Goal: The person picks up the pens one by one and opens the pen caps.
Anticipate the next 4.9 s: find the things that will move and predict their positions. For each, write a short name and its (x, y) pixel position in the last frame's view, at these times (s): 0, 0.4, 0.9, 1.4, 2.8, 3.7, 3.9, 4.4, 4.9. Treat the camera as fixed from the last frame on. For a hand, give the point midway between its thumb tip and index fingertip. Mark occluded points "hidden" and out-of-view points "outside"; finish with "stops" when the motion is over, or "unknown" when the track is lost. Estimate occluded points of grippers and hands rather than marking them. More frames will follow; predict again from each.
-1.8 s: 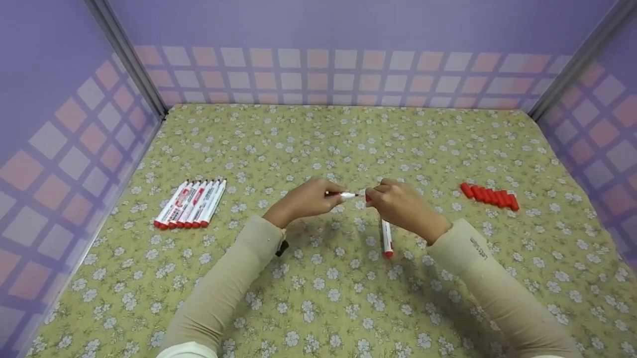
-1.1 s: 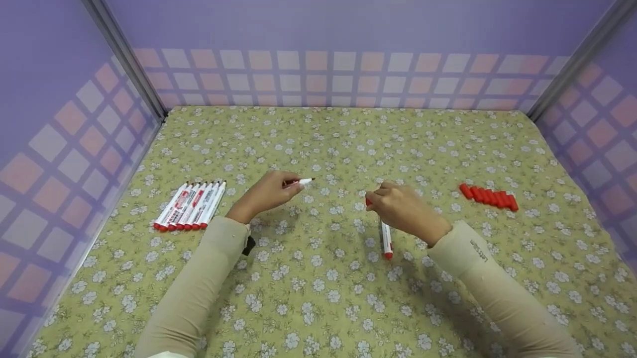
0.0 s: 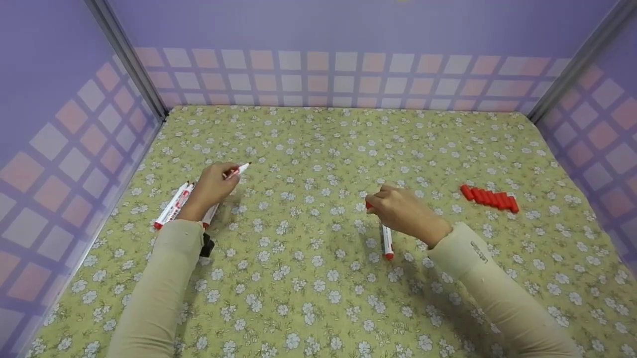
white marker pen with red end: (234, 173) (210, 173) (187, 175) (176, 187) (172, 192) hidden hidden (162, 208) (162, 208)
red pen cap: (368, 204) (368, 205) (368, 206) (370, 208) (369, 211) (376, 207) (380, 200) (399, 187) (426, 179)
left hand: (236, 166) (210, 167) (187, 171) (173, 182) (168, 189) (176, 180) (185, 178) (214, 175) (248, 179)
right hand: (365, 206) (365, 208) (365, 208) (367, 210) (367, 213) (371, 209) (374, 201) (392, 188) (416, 178)

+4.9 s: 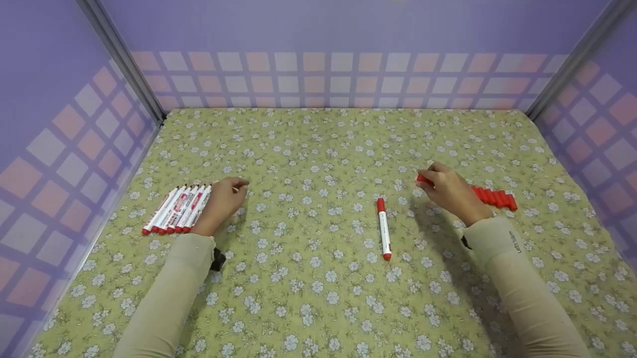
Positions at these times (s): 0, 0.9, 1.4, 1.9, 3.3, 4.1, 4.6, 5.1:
red pen cap: (423, 178) (480, 168) (511, 180) (520, 192) (519, 196) hidden hidden hidden
white marker pen with red end: (384, 233) (384, 233) (384, 233) (384, 233) (384, 233) (386, 235) (382, 237) (371, 236)
left hand: (246, 181) (317, 202) (336, 216) (344, 222) (372, 219) (382, 217) stops
right hand: (413, 177) (473, 165) (499, 175) (512, 191) (512, 186) (499, 180) (486, 176) (468, 175)

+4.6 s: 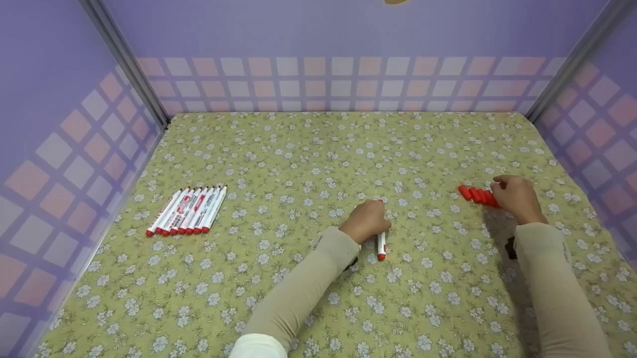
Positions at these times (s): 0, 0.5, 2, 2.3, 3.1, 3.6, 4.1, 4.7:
white marker pen with red end: (381, 238) (371, 236) (369, 206) (369, 205) (364, 206) (362, 209) (359, 207) (337, 200)
red pen cap: (384, 205) (385, 204) (380, 205) (378, 205) (372, 207) stops
left hand: (377, 221) (379, 219) (370, 206) (369, 203) (364, 205) (362, 208) (360, 205) (336, 198)
right hand: (486, 177) (467, 177) (378, 201) (371, 205) (366, 206) stops

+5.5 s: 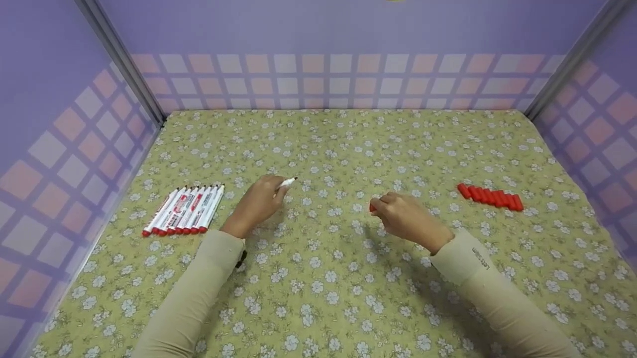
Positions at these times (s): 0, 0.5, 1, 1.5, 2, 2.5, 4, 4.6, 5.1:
white marker pen with red end: (285, 184) (243, 179) (207, 182) (177, 187) (160, 192) (155, 197) (148, 221) stops
red pen cap: (372, 207) (372, 209) (373, 211) (373, 213) (374, 214) (374, 216) (381, 212) (405, 196) (431, 188)
left hand: (286, 183) (247, 175) (206, 176) (178, 181) (161, 187) (154, 193) (180, 187) (239, 185) (294, 200)
right hand: (369, 209) (368, 209) (369, 212) (372, 214) (372, 216) (372, 218) (376, 212) (397, 198) (421, 185)

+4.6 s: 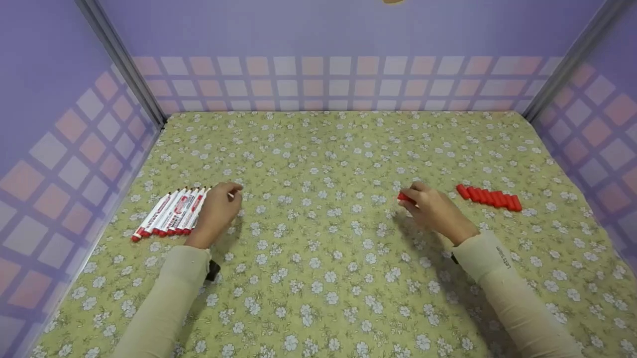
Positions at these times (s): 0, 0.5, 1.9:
red pen cap: (404, 197) (429, 188) (514, 184)
left hand: (239, 186) (294, 201) (357, 237)
right hand: (396, 198) (420, 186) (505, 178)

